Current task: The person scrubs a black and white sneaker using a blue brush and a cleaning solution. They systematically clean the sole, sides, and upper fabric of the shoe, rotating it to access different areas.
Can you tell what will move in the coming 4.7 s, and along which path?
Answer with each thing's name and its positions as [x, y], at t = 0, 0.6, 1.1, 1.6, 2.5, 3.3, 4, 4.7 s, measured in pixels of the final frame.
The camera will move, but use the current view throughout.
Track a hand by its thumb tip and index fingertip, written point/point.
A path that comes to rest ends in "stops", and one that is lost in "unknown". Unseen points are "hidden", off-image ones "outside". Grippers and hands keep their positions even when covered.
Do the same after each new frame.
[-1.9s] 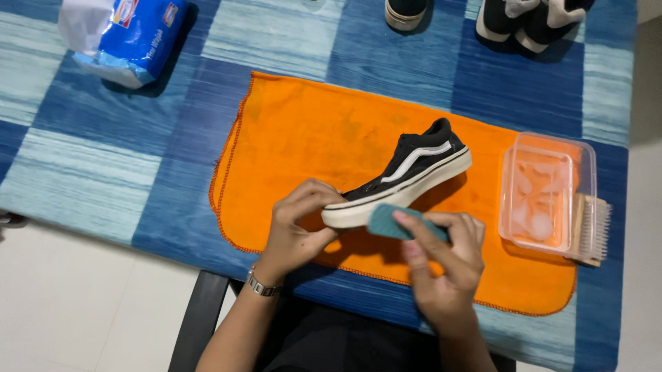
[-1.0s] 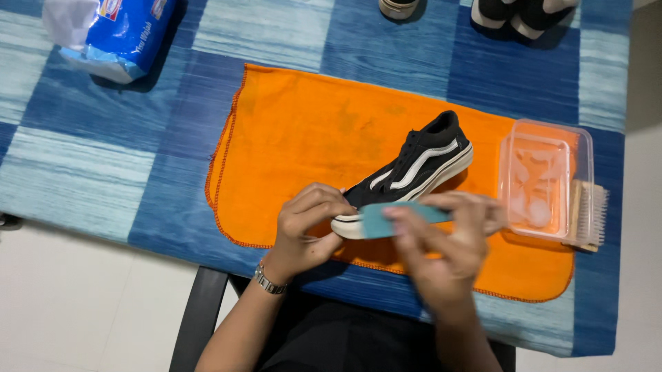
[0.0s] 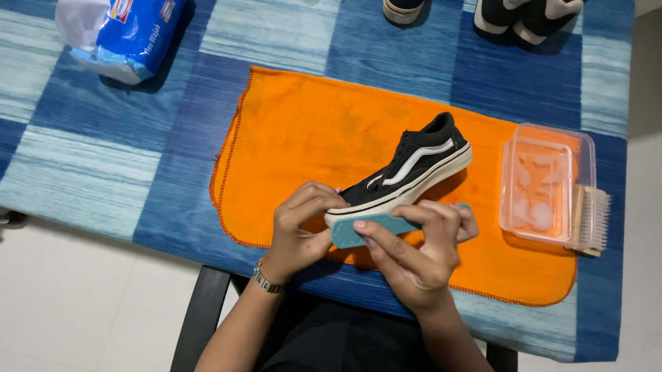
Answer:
black and white sneaker: [408, 175] [405, 173] [406, 171] [407, 173] [406, 170] [402, 167] [404, 165] [423, 164]
blue scrub brush: [373, 227] [412, 213] [437, 203] [443, 194] [402, 212] [412, 211] [414, 206] [478, 196]
left hand: [352, 217]/[349, 213] [348, 212]/[344, 208] [346, 215]/[346, 208] [349, 213]/[346, 211] [339, 211]/[340, 205] [337, 210]/[339, 202] [338, 210]/[343, 200] [368, 190]/[376, 166]
right hand: [374, 234]/[369, 220] [398, 220]/[399, 211] [426, 212]/[425, 202] [427, 208]/[426, 193] [380, 225]/[387, 207] [400, 221]/[410, 196] [409, 214]/[415, 191] [467, 210]/[491, 184]

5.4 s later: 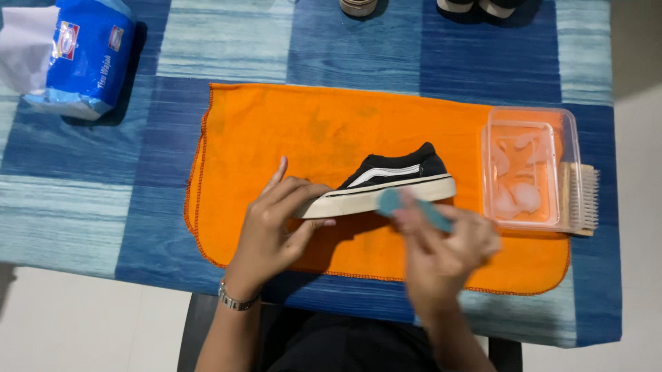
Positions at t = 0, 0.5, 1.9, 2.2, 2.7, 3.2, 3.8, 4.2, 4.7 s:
blue scrub brush: [414, 210] [437, 210] [451, 207] [397, 213] [391, 214] [393, 217] [373, 215] [437, 207] [447, 212]
right hand: [390, 219]/[399, 198] [412, 213]/[421, 201] [425, 208]/[442, 192] [386, 217]/[399, 196] [382, 217]/[392, 197] [383, 221]/[397, 200] [362, 221]/[367, 199] [429, 211]/[446, 194] [426, 218]/[442, 200]

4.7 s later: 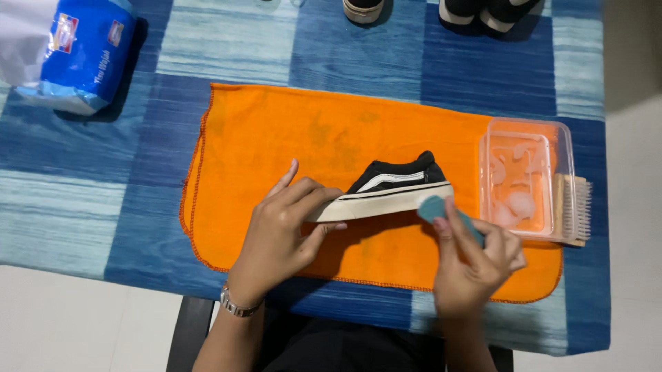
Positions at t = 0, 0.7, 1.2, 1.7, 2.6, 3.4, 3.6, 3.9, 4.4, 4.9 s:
blue scrub brush: [450, 218] [450, 224] [401, 226] [382, 222] [450, 203] [466, 207] [400, 213] [397, 219] [383, 218] [460, 215]
left hand: [340, 218]/[341, 194] [338, 221]/[343, 196] [327, 223]/[346, 198] [337, 221]/[343, 198] [336, 221]/[343, 197] [337, 220]/[344, 197] [333, 222]/[342, 198] [326, 223]/[340, 198] [333, 222]/[341, 197] [339, 220]/[344, 197]
right hand: [429, 223]/[447, 205] [430, 225]/[446, 206] [388, 235]/[392, 214] [379, 224]/[383, 204] [436, 208]/[445, 185] [455, 209]/[467, 192] [395, 215]/[401, 196] [381, 230]/[383, 210] [374, 219]/[381, 197] [446, 216]/[461, 198]

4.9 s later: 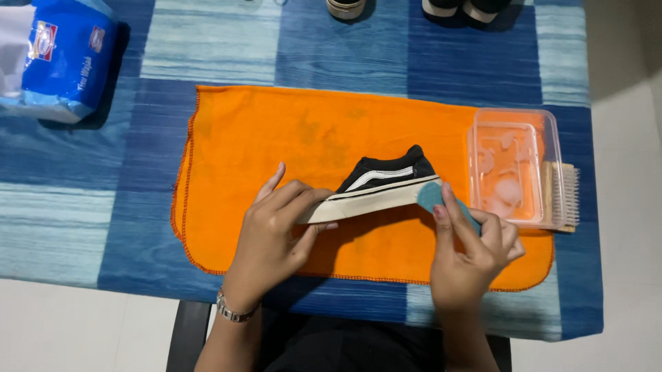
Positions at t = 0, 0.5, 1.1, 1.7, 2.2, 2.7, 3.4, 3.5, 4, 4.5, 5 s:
black and white sneaker: [368, 189] [367, 190] [368, 193] [367, 190] [365, 193] [366, 194] [367, 195] [366, 195] [367, 200] [365, 201] [363, 204]
blue scrub brush: [448, 208] [425, 216] [381, 226] [380, 214] [409, 211] [452, 206] [473, 207] [484, 209] [486, 225] [481, 226] [480, 233]
left hand: [327, 218]/[331, 195] [328, 220]/[329, 195] [317, 223]/[330, 198] [324, 220]/[329, 195] [324, 220]/[329, 199] [322, 221]/[329, 200] [325, 223]/[330, 200] [328, 229]/[333, 201] [426, 222]/[438, 190] [402, 203]/[423, 181] [376, 214]/[392, 192]
right hand: [435, 209]/[448, 191] [406, 224]/[415, 205] [373, 233]/[376, 214] [372, 223]/[378, 197] [402, 215]/[412, 193] [443, 213]/[454, 192] [455, 215]/[474, 194] [472, 217]/[492, 196] [498, 233]/[496, 205] [495, 236]/[489, 205] [493, 246]/[495, 211]

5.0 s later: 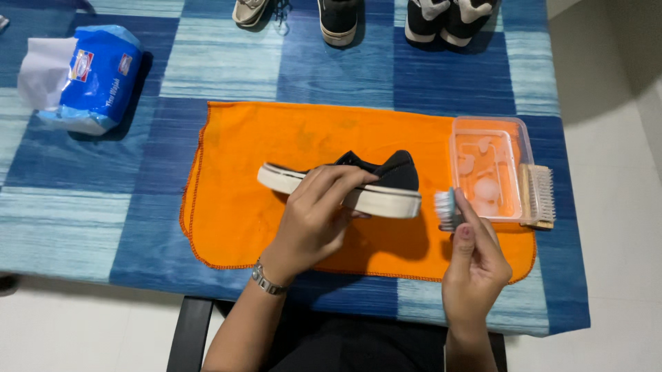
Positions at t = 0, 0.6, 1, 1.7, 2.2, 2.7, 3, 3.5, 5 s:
black and white sneaker: [345, 186] [340, 187] [337, 184] stops
blue scrub brush: [451, 214] [421, 220] [428, 216] [413, 221] [429, 214] [427, 219] [392, 234] [415, 225] [422, 216]
left hand: [358, 196]/[370, 174] [349, 199]/[367, 189] [354, 196]/[369, 186] [350, 198]/[367, 186] [352, 197]/[368, 187] [349, 202]/[364, 186] [357, 211]/[362, 186] [341, 200]/[359, 186] [346, 203]/[362, 189]
right hand: [461, 223]/[464, 196] [434, 205]/[434, 184] [443, 193]/[441, 177] [409, 221]/[415, 189] [428, 214]/[435, 180] [426, 218]/[430, 186] [401, 222]/[399, 199] [424, 219]/[414, 194] [433, 194]/[430, 179]

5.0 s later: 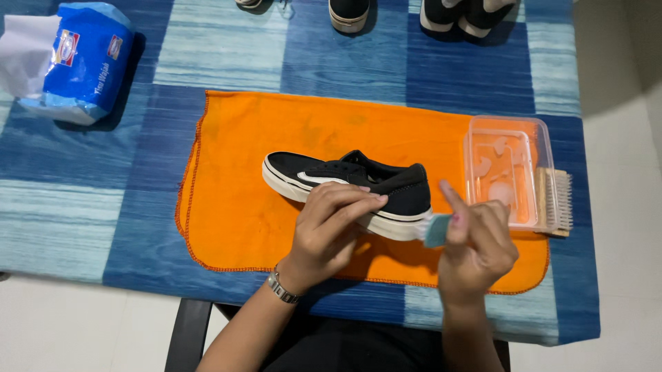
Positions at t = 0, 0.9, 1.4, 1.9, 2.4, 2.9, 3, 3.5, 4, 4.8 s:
black and white sneaker: [350, 193] [350, 194] [350, 195] [347, 195] [348, 197] [353, 200] [366, 204] [372, 204] [365, 199] [374, 207]
blue scrub brush: [442, 230] [446, 223] [436, 232] [434, 232] [443, 226] [449, 224] [451, 239] [438, 239] [428, 239] [402, 258]
left hand: [361, 216]/[380, 202] [369, 217]/[384, 205] [364, 216]/[381, 207] [364, 215]/[379, 206] [363, 215]/[375, 205] [359, 226]/[364, 209] [352, 236]/[358, 214] [338, 233]/[338, 213] [337, 222]/[330, 209] [344, 232]/[329, 218]
right hand: [456, 209]/[451, 189] [462, 205]/[446, 185] [452, 211]/[441, 189] [452, 210]/[441, 188] [459, 206]/[447, 183] [467, 203]/[451, 182] [463, 215]/[446, 189] [455, 221]/[443, 193] [452, 231]/[438, 197] [422, 240]/[411, 206]

